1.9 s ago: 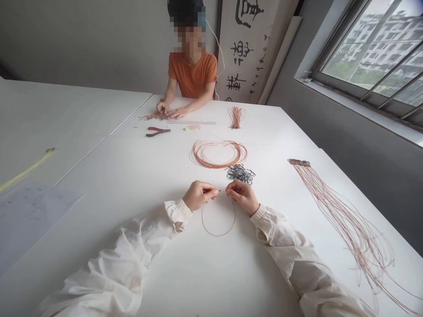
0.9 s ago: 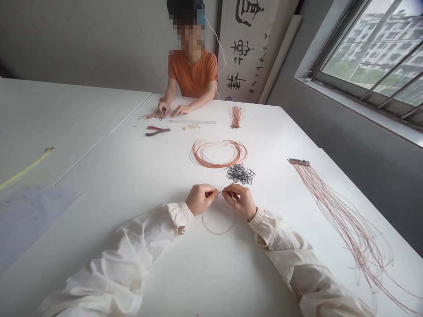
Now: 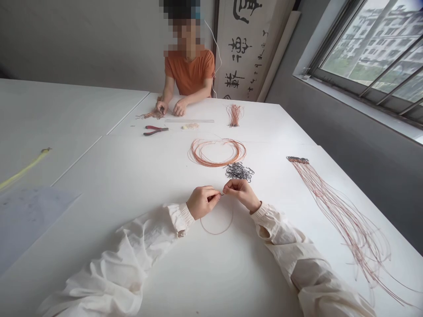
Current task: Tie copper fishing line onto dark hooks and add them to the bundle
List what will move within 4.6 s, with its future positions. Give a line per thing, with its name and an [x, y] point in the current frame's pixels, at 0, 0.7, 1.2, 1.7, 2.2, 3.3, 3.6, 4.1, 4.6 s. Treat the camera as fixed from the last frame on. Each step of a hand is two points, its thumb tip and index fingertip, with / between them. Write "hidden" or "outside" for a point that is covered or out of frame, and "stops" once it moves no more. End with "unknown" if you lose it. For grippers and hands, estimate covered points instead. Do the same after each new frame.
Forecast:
copper fishing line strand: [217, 233] [216, 231] [217, 224] [217, 229] [217, 232] [218, 235] [220, 235] [223, 235] [224, 229]
left hand: [220, 195]/[220, 203] [218, 189]/[218, 193] [219, 188]/[219, 193] [221, 194]/[222, 199] [219, 191]/[220, 195] [219, 191]/[220, 196] [222, 193]/[221, 199] [223, 194]/[222, 200] [219, 188]/[219, 194]

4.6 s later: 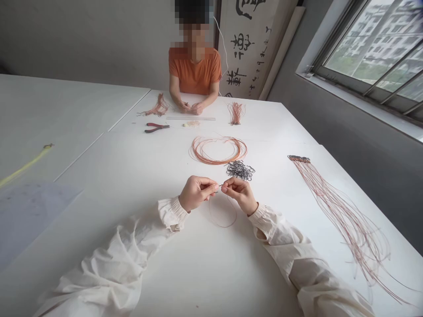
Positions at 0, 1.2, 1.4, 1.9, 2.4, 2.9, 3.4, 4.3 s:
copper fishing line strand: [223, 227] [220, 229] [216, 223] [217, 219] [210, 223] [213, 223] [218, 221] [225, 217]
left hand: [219, 186]/[219, 192] [219, 191]/[219, 197] [215, 184]/[216, 191] [220, 193]/[219, 202] [216, 185]/[217, 191] [218, 184]/[220, 191] [221, 187]/[220, 194] [221, 193]/[216, 205]

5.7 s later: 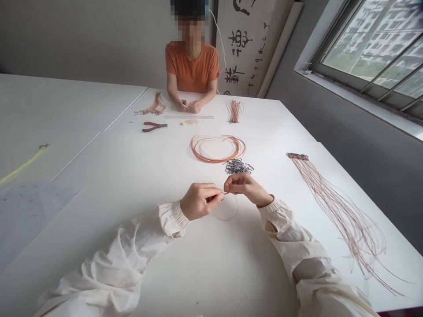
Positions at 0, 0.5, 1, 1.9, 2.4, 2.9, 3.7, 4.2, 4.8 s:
copper fishing line strand: [225, 220] [222, 208] [224, 217] [227, 209] [215, 206] [222, 208] [215, 179] [209, 195] [224, 179]
dark fishing hook: [223, 195] [219, 183] [224, 194] [223, 195] [219, 182] [218, 186] [204, 173] [203, 174] [214, 191]
left hand: [223, 195]/[222, 203] [216, 184]/[214, 194] [223, 195]/[224, 203] [222, 194]/[223, 203] [217, 184]/[218, 190] [218, 179]/[219, 191] [206, 166]/[205, 177] [207, 170]/[203, 179] [218, 186]/[215, 197]
right hand: [226, 190]/[226, 192] [224, 189]/[220, 192] [226, 188]/[226, 191] [225, 189]/[225, 192] [224, 185]/[224, 186] [225, 180]/[225, 184] [226, 183]/[225, 187] [234, 177]/[230, 174] [235, 172]/[235, 177]

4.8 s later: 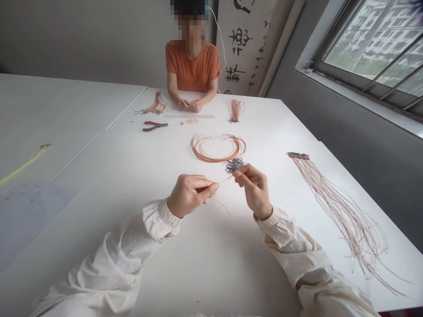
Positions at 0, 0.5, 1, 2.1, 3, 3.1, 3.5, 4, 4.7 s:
copper fishing line strand: [225, 180] [253, 164] [215, 193] [222, 186] [226, 195] [221, 198] [238, 222] [237, 225] [237, 226]
dark fishing hook: [214, 191] [212, 187] [209, 186] [212, 196] [211, 202] [213, 204] [218, 198] [220, 192] [218, 195]
left hand: [218, 187]/[215, 198] [216, 185]/[214, 195] [213, 178]/[212, 188] [217, 190]/[212, 200] [219, 195]/[214, 205] [222, 197]/[216, 207] [218, 187]/[221, 197] [217, 192]/[222, 195] [218, 192]/[216, 200]
right hand: [236, 173]/[236, 177] [276, 152]/[274, 156] [214, 198]/[217, 191] [230, 182]/[229, 188] [238, 194]/[230, 187] [225, 199]/[223, 202] [227, 191]/[228, 197] [227, 192]/[226, 197] [224, 200]/[223, 205]

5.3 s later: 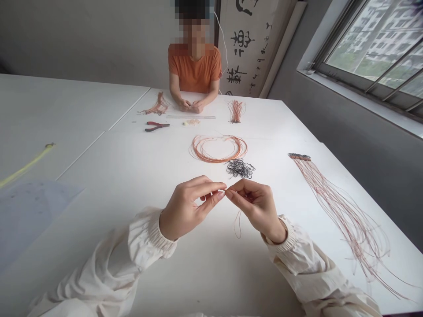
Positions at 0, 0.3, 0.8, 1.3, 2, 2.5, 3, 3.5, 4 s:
copper fishing line strand: [238, 225] [238, 223] [241, 226] [233, 226] [230, 218] [233, 221] [232, 226] [239, 222] [238, 221]
dark fishing hook: [223, 191] [224, 192] [222, 192] [224, 193] [224, 195] [227, 201] stops
left hand: [222, 195]/[229, 189] [220, 193]/[226, 193] [217, 195]/[222, 198] [219, 196]/[227, 196] [218, 197]/[223, 200] [219, 201]/[227, 203] [219, 202]/[229, 205] [216, 197]/[223, 198] [218, 202]/[229, 203]
right hand: [228, 192]/[231, 199] [230, 194]/[231, 199] [235, 203]/[231, 195] [229, 196]/[228, 202] [231, 198]/[231, 201] [235, 206]/[236, 209] [230, 196]/[230, 209] [236, 201]/[239, 208] [231, 202]/[230, 205]

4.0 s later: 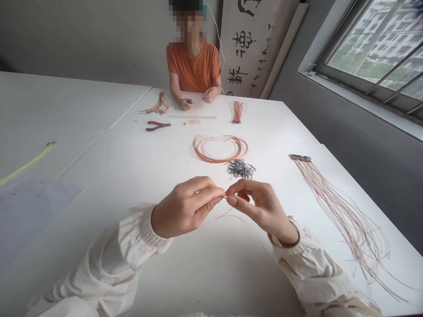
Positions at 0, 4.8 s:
left hand: [217, 198]/[228, 200] [220, 172]/[223, 176]
right hand: [230, 198]/[229, 202] [211, 151]/[213, 148]

